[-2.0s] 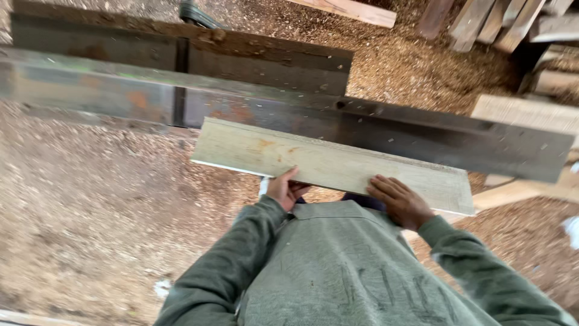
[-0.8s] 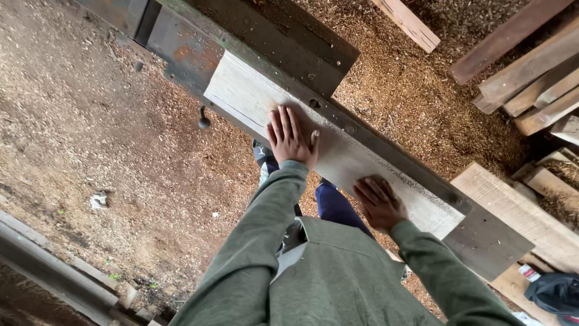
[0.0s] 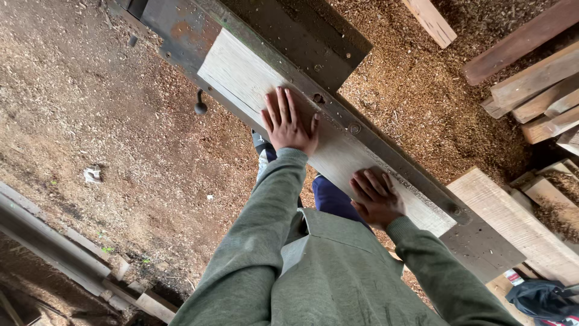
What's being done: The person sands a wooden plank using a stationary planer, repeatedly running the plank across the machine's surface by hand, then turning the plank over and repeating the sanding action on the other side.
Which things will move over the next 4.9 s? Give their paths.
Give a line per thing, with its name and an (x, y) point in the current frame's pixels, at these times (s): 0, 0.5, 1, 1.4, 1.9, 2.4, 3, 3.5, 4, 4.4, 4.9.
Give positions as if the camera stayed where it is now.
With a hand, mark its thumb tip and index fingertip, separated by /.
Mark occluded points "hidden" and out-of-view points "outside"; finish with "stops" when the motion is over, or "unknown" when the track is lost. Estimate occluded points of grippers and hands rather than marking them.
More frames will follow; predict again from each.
pale wooden plank: (327, 142) (321, 134) (318, 119) (312, 109) (304, 105) (297, 105) (300, 102) (286, 82) (276, 69) (272, 60) (267, 53)
left hand: (318, 114)/(284, 89) (309, 102)/(273, 77) (304, 93)/(272, 65) (280, 61)/(248, 40) (276, 58)/(243, 37) (267, 61)/(234, 40) (269, 56)/(236, 34) (254, 32)/(221, 10) (249, 16)/outside (244, 8)/outside outside
right hand: (352, 206)/(352, 183) (345, 197)/(344, 172) (343, 185)/(342, 159) (340, 174)/(341, 152) (332, 168)/(331, 146) (328, 170)/(327, 141) (332, 168)/(330, 137) (318, 149)/(317, 119) (313, 135)/(310, 106) (307, 125)/(303, 94) (304, 119)/(300, 88)

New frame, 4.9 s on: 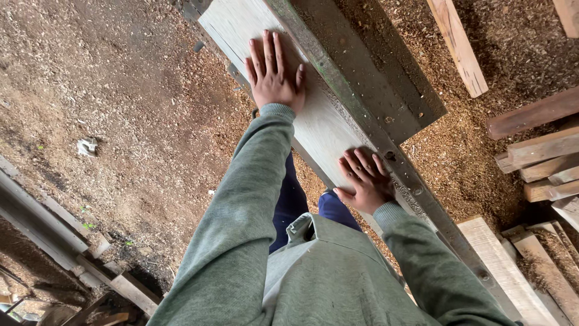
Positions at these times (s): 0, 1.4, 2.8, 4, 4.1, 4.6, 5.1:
pale wooden plank: (318, 122) (312, 105) (296, 80) (246, 15) (247, 21) (245, 16) (246, 13)
left hand: (302, 63)/(273, 33) (301, 48)/(273, 16) (270, 15)/outside outside outside outside outside
right hand: (338, 189)/(340, 159) (341, 168)/(340, 147) (316, 146)/(316, 121) (271, 90)/(271, 61) (272, 87)/(268, 57) stops

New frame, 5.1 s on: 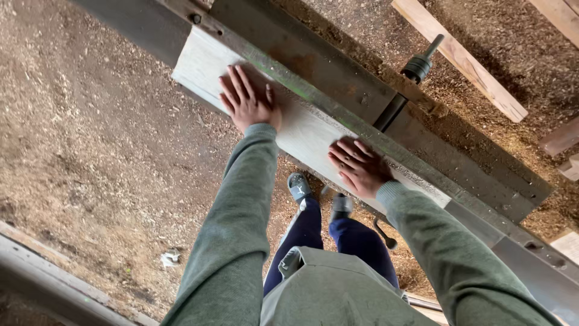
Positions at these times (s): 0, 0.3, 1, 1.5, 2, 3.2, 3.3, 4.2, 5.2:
pale wooden plank: (308, 133) (307, 130) (306, 130) (302, 129) (301, 128) (301, 129) (299, 129) (299, 125) (297, 121)
left hand: (269, 83)/(237, 65) (268, 81)/(234, 62) (267, 79)/(231, 60) (263, 78)/(228, 59) (260, 76)/(225, 57) (254, 73)/(218, 53) (253, 74)/(216, 54) (252, 69)/(216, 49) (252, 64)/(214, 45)
right hand: (338, 176)/(330, 155) (337, 175)/(330, 153) (336, 174)/(328, 152) (330, 169)/(322, 147) (327, 166)/(317, 145) (322, 164)/(312, 141) (321, 164)/(311, 141) (321, 160)/(311, 138) (321, 158)/(310, 136)

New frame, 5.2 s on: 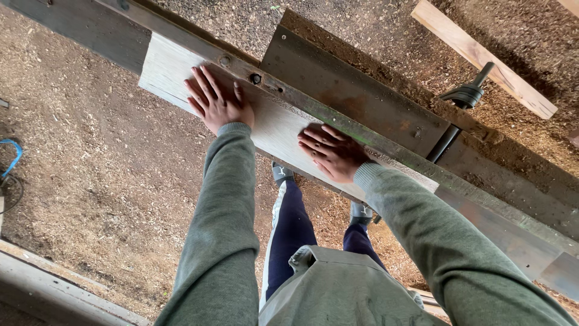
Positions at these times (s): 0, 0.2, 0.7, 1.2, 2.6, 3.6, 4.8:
pale wooden plank: (285, 129) (285, 129) (285, 127) (286, 124) (282, 132) (299, 180) (391, 263)
left hand: (237, 78)/(200, 64) (237, 78)/(200, 64) (234, 77)/(197, 62) (231, 72)/(193, 57) (243, 133)/(243, 138) (285, 190)/(281, 189) (376, 271)/(387, 263)
right hand: (313, 163)/(300, 143) (313, 163)/(300, 142) (312, 159)/(298, 139) (310, 157)/(296, 137) (326, 206)/(331, 171) (392, 197)/(387, 193) (420, 301)/(442, 273)

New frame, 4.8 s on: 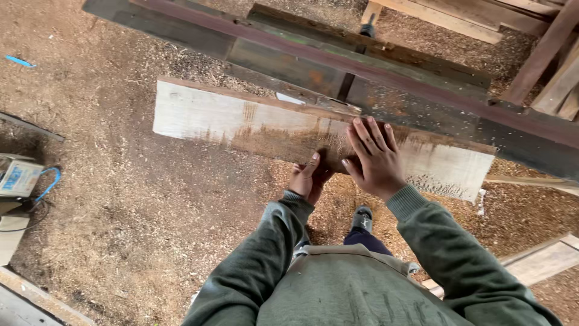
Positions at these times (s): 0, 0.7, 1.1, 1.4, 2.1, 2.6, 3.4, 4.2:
pale wooden plank: (320, 139) (345, 176) (411, 204) (514, 251) (490, 246) (532, 252) (528, 257) (502, 239)
left hand: (315, 154)/(325, 152) (368, 210)/(372, 199) (420, 235)/(426, 228) (458, 257)/(448, 235) (448, 241)/(447, 245) (531, 287)/(497, 249) (578, 270)/(515, 228) (516, 248)/(473, 207)
right hand: (343, 159)/(348, 126) (441, 224)/(449, 199) (490, 282)/(491, 273) (558, 287)/(547, 267) (536, 285)/(538, 263) outside outside outside

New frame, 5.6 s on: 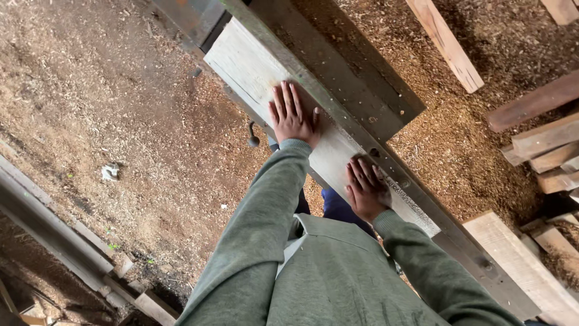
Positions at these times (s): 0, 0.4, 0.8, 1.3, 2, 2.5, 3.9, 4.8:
pale wooden plank: (323, 141) (322, 131) (320, 127) (316, 120) (313, 116) (311, 115) (309, 112) (308, 110)
left hand: (316, 109)/(288, 84) (318, 99)/(292, 75) (316, 93)/(289, 70) (308, 89)/(281, 65) (305, 81)/(278, 56) (303, 77)/(275, 56) (304, 73)/(273, 51) (302, 68)/(270, 46)
right hand: (348, 188)/(348, 166) (347, 181)/(349, 159) (347, 177)/(348, 155) (343, 170)/(344, 149) (339, 165)/(342, 143) (339, 163)/(339, 142) (334, 158)/(336, 136) (332, 156)/(334, 135)

